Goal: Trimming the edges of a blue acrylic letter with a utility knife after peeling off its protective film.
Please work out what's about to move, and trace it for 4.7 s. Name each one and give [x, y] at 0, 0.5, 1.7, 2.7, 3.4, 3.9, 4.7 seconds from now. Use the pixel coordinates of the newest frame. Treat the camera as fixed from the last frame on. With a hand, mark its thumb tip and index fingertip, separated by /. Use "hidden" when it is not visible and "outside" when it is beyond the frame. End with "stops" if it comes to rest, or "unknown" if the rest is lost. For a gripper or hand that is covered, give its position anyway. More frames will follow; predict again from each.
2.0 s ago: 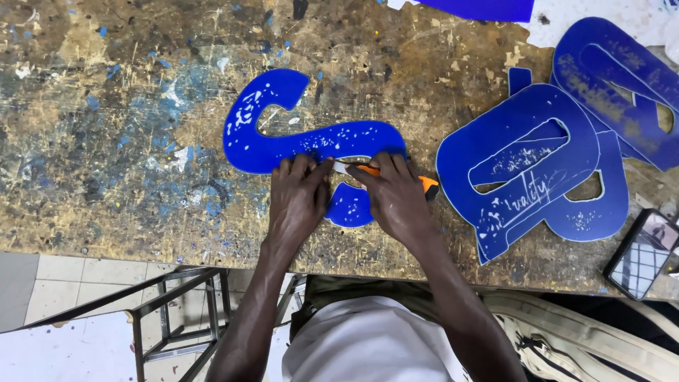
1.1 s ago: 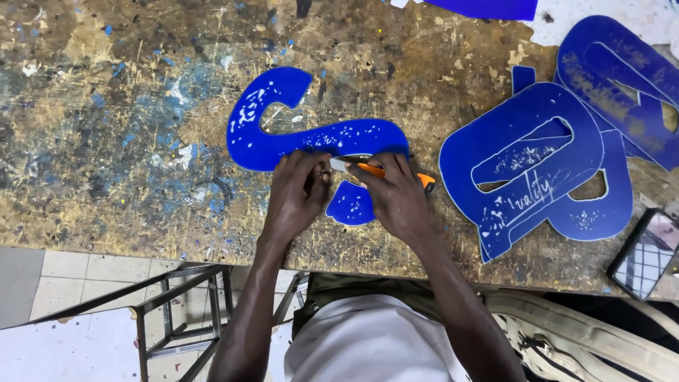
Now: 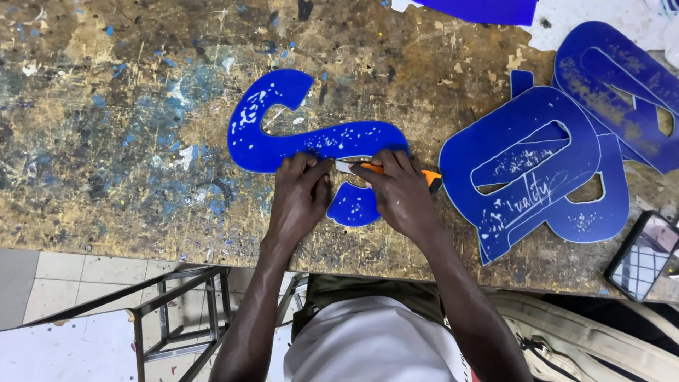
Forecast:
blue acrylic letter S: [316, 144] [316, 145] [316, 144] [338, 153] [359, 146] [376, 144] [375, 141]
orange utility knife: [388, 173] [389, 173] [391, 167] [379, 226] [400, 201] [398, 200] [394, 197]
left hand: [325, 179]/[332, 166] [325, 181]/[335, 166] [321, 174]/[320, 170] [334, 177]/[342, 172] [341, 158]/[330, 132] [343, 163]/[357, 140] [340, 161]/[356, 139]
right hand: [377, 182]/[355, 172] [376, 183]/[356, 174] [374, 172]/[358, 162] [378, 230]/[361, 209] [396, 200]/[387, 174] [383, 185]/[377, 153] [383, 190]/[370, 156]

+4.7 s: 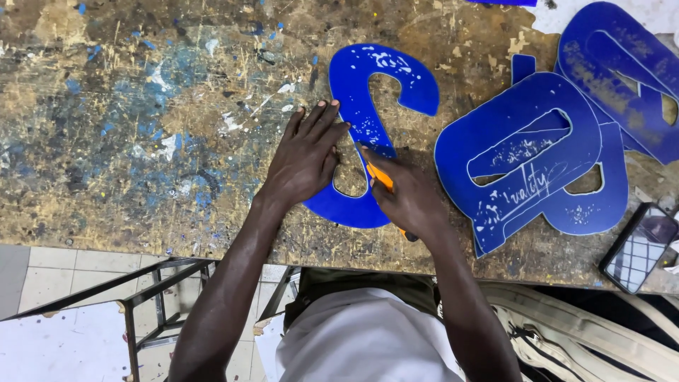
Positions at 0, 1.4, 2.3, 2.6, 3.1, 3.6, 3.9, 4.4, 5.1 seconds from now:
orange utility knife: [387, 188] [387, 192] [389, 198] [387, 202] [386, 203] [388, 201] [386, 197] [386, 195] [414, 184]
left hand: [331, 150]/[349, 127] [330, 150]/[348, 126] [330, 151]/[349, 126] [338, 155]/[350, 152] [338, 156]/[353, 153] [339, 160]/[357, 154] [334, 158]/[351, 152] [341, 154]/[353, 140] [298, 99]/[305, 100]
right hand: [375, 181]/[362, 145] [375, 184]/[361, 153] [378, 190]/[362, 153] [377, 192]/[365, 156] [377, 188]/[369, 155] [377, 185]/[370, 155] [376, 182]/[371, 153] [378, 183]/[371, 150] [402, 182]/[402, 139]

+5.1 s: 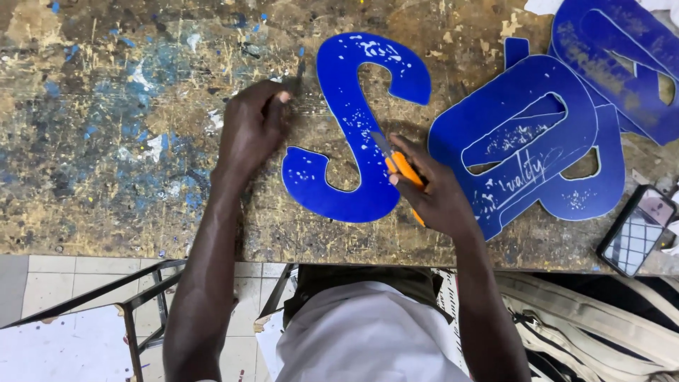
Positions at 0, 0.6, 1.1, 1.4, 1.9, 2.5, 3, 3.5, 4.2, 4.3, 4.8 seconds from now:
orange utility knife: [407, 177] [419, 177] [422, 214] [411, 188] [400, 173] [399, 175] [397, 173] stops
left hand: [285, 94]/[293, 95] [213, 88]/[221, 49] [323, 157]/[338, 146] [348, 163]/[354, 145] [341, 151]/[344, 138] [340, 151]/[350, 147] stops
right hand: [395, 176]/[393, 131] [405, 179]/[400, 143] [402, 209]/[400, 185] [391, 189]/[373, 171] [380, 168]/[364, 153] [377, 170]/[364, 155] [378, 168]/[363, 154] [375, 166]/[360, 152] stops

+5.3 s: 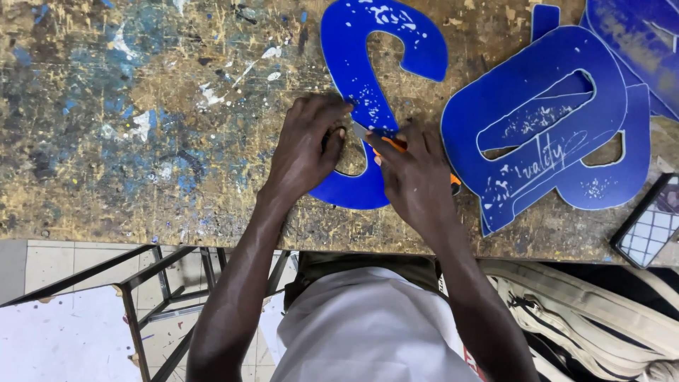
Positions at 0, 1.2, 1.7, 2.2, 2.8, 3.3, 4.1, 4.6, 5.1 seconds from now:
left hand: [341, 130]/[356, 107] [342, 130]/[355, 125] [341, 130]/[359, 104] [347, 129]/[352, 107] [335, 112]/[342, 104] [344, 124]/[350, 112] [344, 127]/[352, 120] stops
right hand: [382, 150]/[367, 133] [384, 152]/[369, 134] [380, 137]/[367, 118] [386, 148]/[370, 133] [383, 149]/[367, 132] [382, 152]/[367, 133] [382, 152]/[367, 133] [381, 148]/[368, 133] [381, 144]/[367, 129]

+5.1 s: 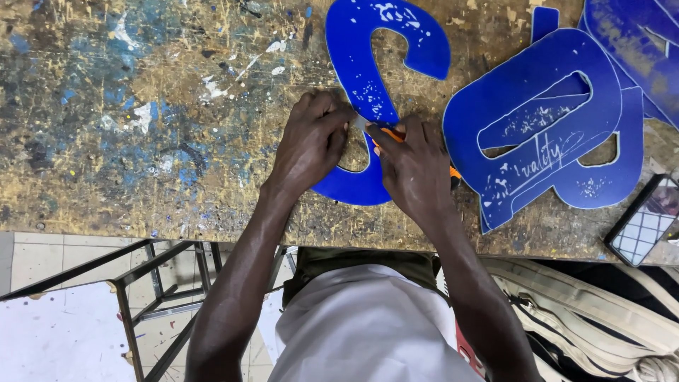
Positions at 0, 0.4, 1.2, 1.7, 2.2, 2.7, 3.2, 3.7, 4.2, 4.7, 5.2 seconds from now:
orange utility knife: [406, 146] [404, 151] [409, 148] [407, 147] [406, 148] [402, 152] [407, 154] [419, 152] [413, 157] [412, 187] [399, 192]
left hand: [347, 125]/[358, 121] [342, 126]/[346, 116] [345, 124]/[356, 113] [344, 128]/[358, 121] [344, 125]/[359, 117] [343, 128]/[345, 115] [345, 111]/[353, 110] [370, 142]/[376, 112] [336, 126]/[334, 95] [326, 153]/[332, 158] [340, 167]/[349, 166]
right hand: [384, 141]/[371, 126] [381, 147]/[364, 133] [385, 144]/[371, 128] [382, 144]/[371, 127] [382, 142]/[370, 126] [378, 148]/[364, 133] [394, 152]/[382, 135] [410, 144]/[409, 117] [406, 150]/[400, 123] [407, 192]/[390, 166] [389, 197]/[372, 168]

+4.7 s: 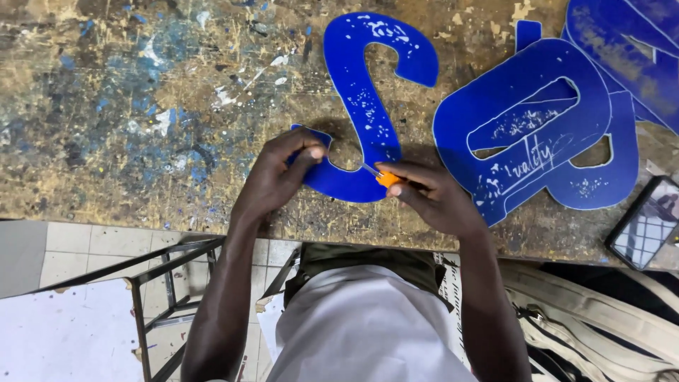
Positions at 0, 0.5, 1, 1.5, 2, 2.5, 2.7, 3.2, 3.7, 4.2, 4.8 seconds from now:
blue acrylic letter S: [364, 104] [361, 105] [361, 105] [359, 106] [304, 104] [316, 118] [314, 120] [305, 147] stops
orange utility knife: [399, 183] [383, 184] [403, 148] [408, 152] [412, 153] [435, 211] [439, 211] [440, 219] [440, 217] stops
left hand: [319, 150]/[325, 156] [330, 161]/[338, 161] [263, 133]/[261, 95] [332, 210]/[354, 152] [364, 179]/[342, 149] [375, 188]/[389, 170] [383, 176]/[392, 166] [388, 175]/[391, 168] [386, 175]/[391, 173] [382, 174]/[391, 173] [377, 182]/[391, 189]
right hand: [394, 187]/[379, 163] [375, 189]/[358, 162] [403, 149]/[406, 126] [405, 145]/[409, 117] [406, 150]/[413, 118] [417, 207]/[408, 192] [415, 209]/[404, 196] [416, 214]/[404, 202] [416, 216]/[405, 207] [417, 214]/[406, 203] [417, 211]/[406, 197]

